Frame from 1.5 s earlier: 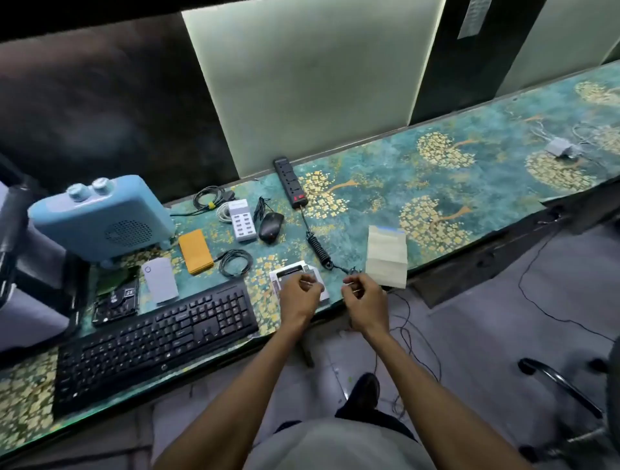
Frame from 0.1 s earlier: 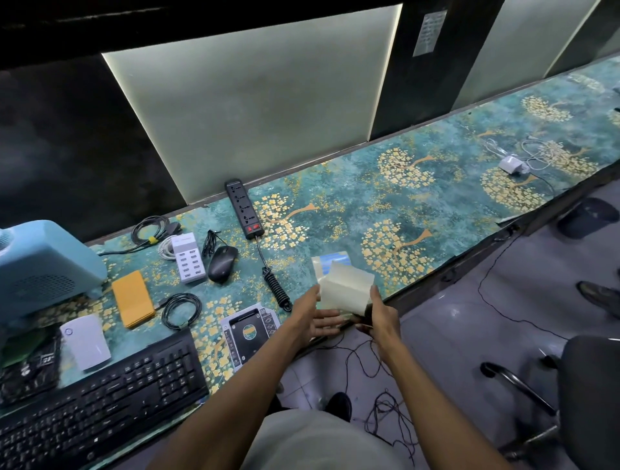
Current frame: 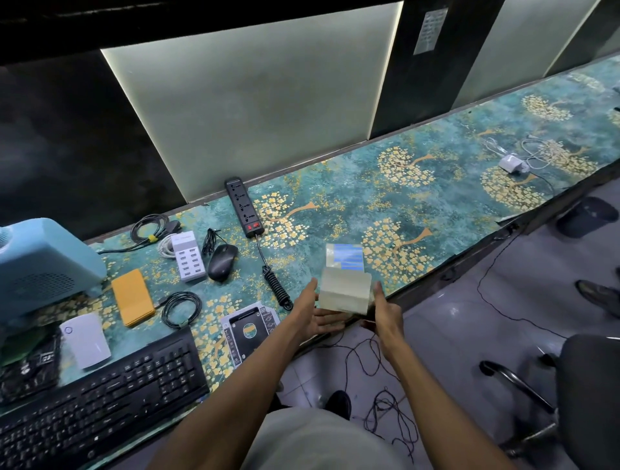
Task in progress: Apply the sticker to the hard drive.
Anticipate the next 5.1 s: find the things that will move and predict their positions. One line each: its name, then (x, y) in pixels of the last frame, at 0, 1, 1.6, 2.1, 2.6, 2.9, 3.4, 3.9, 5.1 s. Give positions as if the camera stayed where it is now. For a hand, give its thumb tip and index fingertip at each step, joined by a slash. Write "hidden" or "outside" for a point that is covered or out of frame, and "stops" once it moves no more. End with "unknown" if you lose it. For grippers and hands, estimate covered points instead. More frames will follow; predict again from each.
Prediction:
sheet of blue stickers: (345, 282) (338, 260) (344, 255) (346, 259) (343, 273) stops
silver and black hard drive caddy: (250, 333) (250, 333) (250, 333) (250, 333) (250, 333) (250, 333) (250, 333) (250, 333) (221, 285)
left hand: (320, 280)/(334, 299) (327, 294)/(321, 253) (334, 288)/(315, 256) (339, 294)/(320, 272) (302, 297)/(299, 291) (277, 280)/(280, 302) (263, 309)/(263, 317) (271, 318)/(268, 325) (234, 292)/(226, 297)
right hand: (374, 284)/(363, 306) (338, 293)/(341, 282) (337, 290)/(340, 287) (343, 288)/(341, 288) (318, 294)/(315, 293) (288, 295)/(287, 295) (267, 313)/(264, 311) (275, 322)/(274, 321) (272, 299)/(269, 301)

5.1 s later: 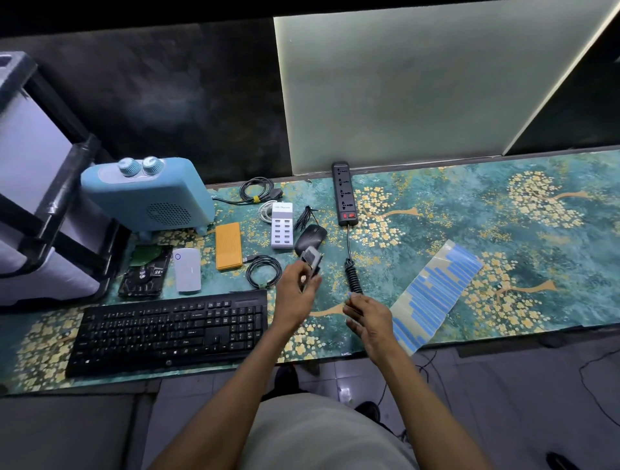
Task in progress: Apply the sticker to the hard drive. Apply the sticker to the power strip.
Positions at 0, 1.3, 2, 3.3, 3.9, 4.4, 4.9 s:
sheet of blue stickers: (432, 298) (432, 298) (432, 298) (432, 298) (431, 301) (421, 295) (409, 294)
silver and black hard drive caddy: (309, 266) (315, 282) (316, 279) (316, 304) stops
left hand: (319, 277)/(310, 279) (295, 273)/(296, 278) (301, 271)/(299, 277) (329, 333)/(332, 328) (409, 323)/(394, 321) (390, 310)/(388, 308) (387, 319)/(389, 315)
right hand: (351, 296)/(348, 298) (311, 294)/(314, 303) (313, 304)/(317, 308) (371, 324)/(373, 321) (448, 381)/(450, 365) (423, 352)/(422, 343) (406, 332)/(426, 330)

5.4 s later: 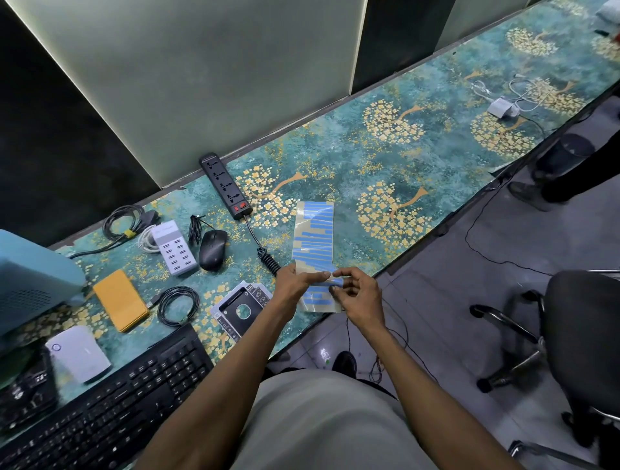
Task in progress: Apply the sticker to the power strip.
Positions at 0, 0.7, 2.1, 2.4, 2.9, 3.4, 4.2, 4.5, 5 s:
sheet of blue stickers: (315, 255) (311, 245) (301, 241) stops
black power strip: (226, 185) (226, 185) (226, 185) (224, 182) (230, 179) (231, 206) (228, 218) (232, 209) (244, 194)
small blue sticker: hidden hidden (271, 224) (282, 217) (294, 224) (255, 215) (241, 221) (236, 223) hidden
left hand: (330, 277)/(321, 276) (316, 268)/(316, 266) (244, 230)/(243, 226) (250, 206)/(224, 205) (256, 195)/(253, 205) (222, 226)/(258, 229) (220, 242)/(232, 252) (226, 233)/(238, 243) (262, 227)/(233, 231)
right hand: (333, 289)/(334, 277) (334, 279)/(334, 278) (272, 228)/(273, 227) (284, 220)/(284, 218) (295, 224)/(294, 222) (259, 215)/(258, 215) (226, 232)/(242, 234) (248, 241)/(247, 236) (307, 240)/(308, 237)

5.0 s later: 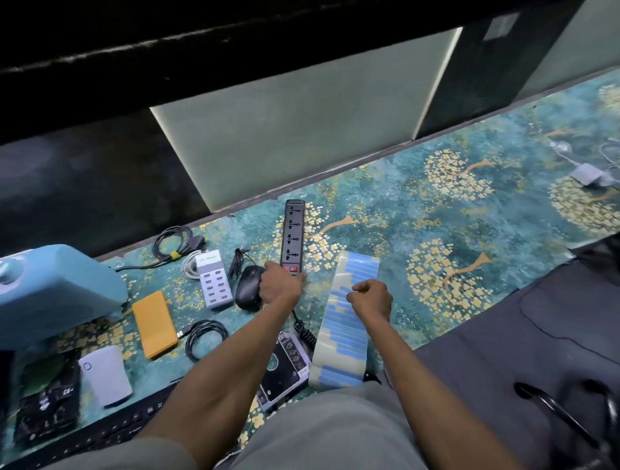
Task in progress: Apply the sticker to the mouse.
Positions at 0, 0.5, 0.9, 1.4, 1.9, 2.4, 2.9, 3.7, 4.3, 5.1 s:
sheet of blue stickers: (344, 323) (344, 334) (342, 334) (338, 329) (337, 327) (349, 319) (344, 320) (347, 316) (353, 301) (353, 301)
small blue sticker: hidden hidden hidden hidden hidden hidden hidden (342, 286) (287, 285) (260, 292)
left hand: (305, 273)/(275, 273) (332, 309)/(323, 314) (328, 309)/(317, 294) (337, 293)/(332, 289) (336, 288)/(337, 284) (344, 290)/(344, 287) (340, 291)/(345, 287) (339, 294)/(340, 288) (259, 289)/(251, 280) (240, 288)/(257, 288)
right hand: (350, 297)/(352, 292) (351, 330)/(366, 336) (358, 322)/(358, 309) (336, 289)/(338, 281) (340, 283)/(346, 285) (349, 284)/(352, 288) (347, 284)/(352, 286) (344, 284)/(348, 287) (291, 285)/(295, 283) (265, 294)/(265, 293)

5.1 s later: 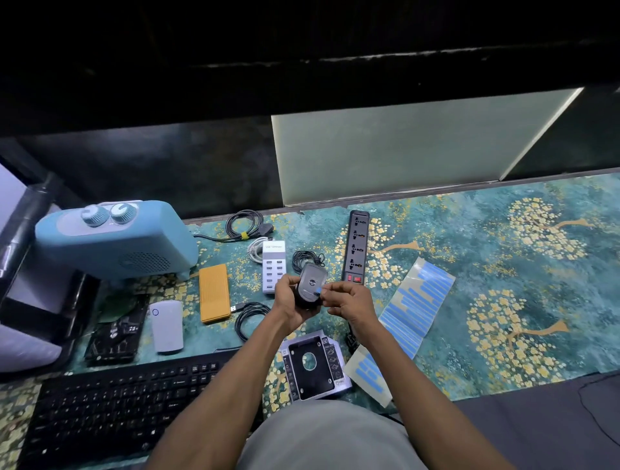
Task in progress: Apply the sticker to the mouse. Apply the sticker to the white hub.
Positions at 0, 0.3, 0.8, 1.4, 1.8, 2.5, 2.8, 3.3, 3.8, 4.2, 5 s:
sheet of blue stickers: (405, 327) (405, 327) (405, 327) (400, 329) (392, 321) (376, 332) (372, 331) (390, 332) (395, 318) stops
black wired mouse: (310, 286) (318, 289) (329, 291) (338, 298) (330, 302) stops
white USB hub: (274, 266) (274, 266) (274, 266) (274, 266) (274, 266) (274, 266) (274, 266) (274, 266) (274, 266) (275, 262) (276, 285)
left hand: (299, 282)/(315, 287) (304, 284)/(319, 291) (341, 309)/(318, 286) (352, 311)/(339, 290) (391, 301)/(372, 289) (392, 289)/(388, 290) (395, 295)/(381, 307) (398, 297)/(398, 304) (307, 291)/(311, 289) (293, 283)/(254, 263) (260, 289)/(284, 292)
right hand: (322, 294)/(323, 293) (318, 296)/(327, 303) (356, 306)/(357, 307) (404, 341)/(427, 338) (402, 327)/(407, 309) (393, 297)/(394, 300) (390, 302)/(395, 300) (419, 298)/(416, 299) (347, 299)/(345, 304) (305, 295)/(308, 289) (286, 288)/(290, 284)

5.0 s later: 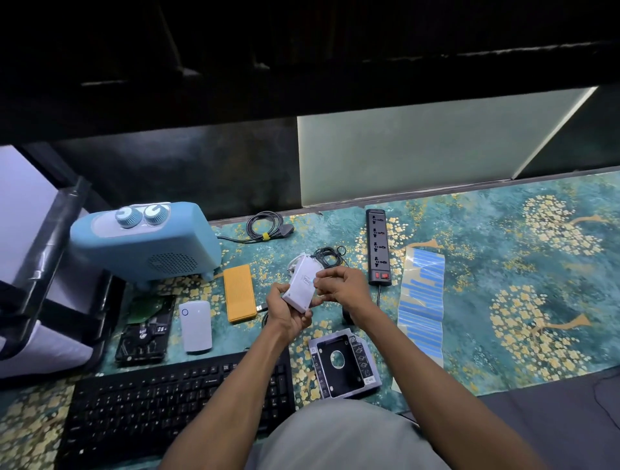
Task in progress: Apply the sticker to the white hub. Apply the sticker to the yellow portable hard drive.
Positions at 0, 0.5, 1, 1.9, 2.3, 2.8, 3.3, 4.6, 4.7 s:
sheet of blue stickers: (420, 315) (420, 315) (420, 315) (420, 315) (420, 315) (420, 315) (426, 321) (420, 332) (421, 332)
white USB hub: (303, 283) (313, 293) (320, 288) (317, 293) (318, 287) stops
left hand: (289, 287)/(311, 291) (296, 297)/(315, 308) (335, 310)/(310, 293) (299, 252)/(290, 255) (302, 279)/(298, 271) (388, 313)/(387, 309) (422, 311)/(412, 304) (433, 307)/(436, 319) (435, 308)/(438, 319)
right hand: (316, 286)/(319, 282) (311, 306)/(324, 310) (325, 299)/(319, 296) (327, 302)/(323, 288) (337, 286)/(329, 283) (421, 321)/(427, 310) (442, 328)/(454, 321) (439, 309)/(444, 312) (441, 310)/(445, 313)

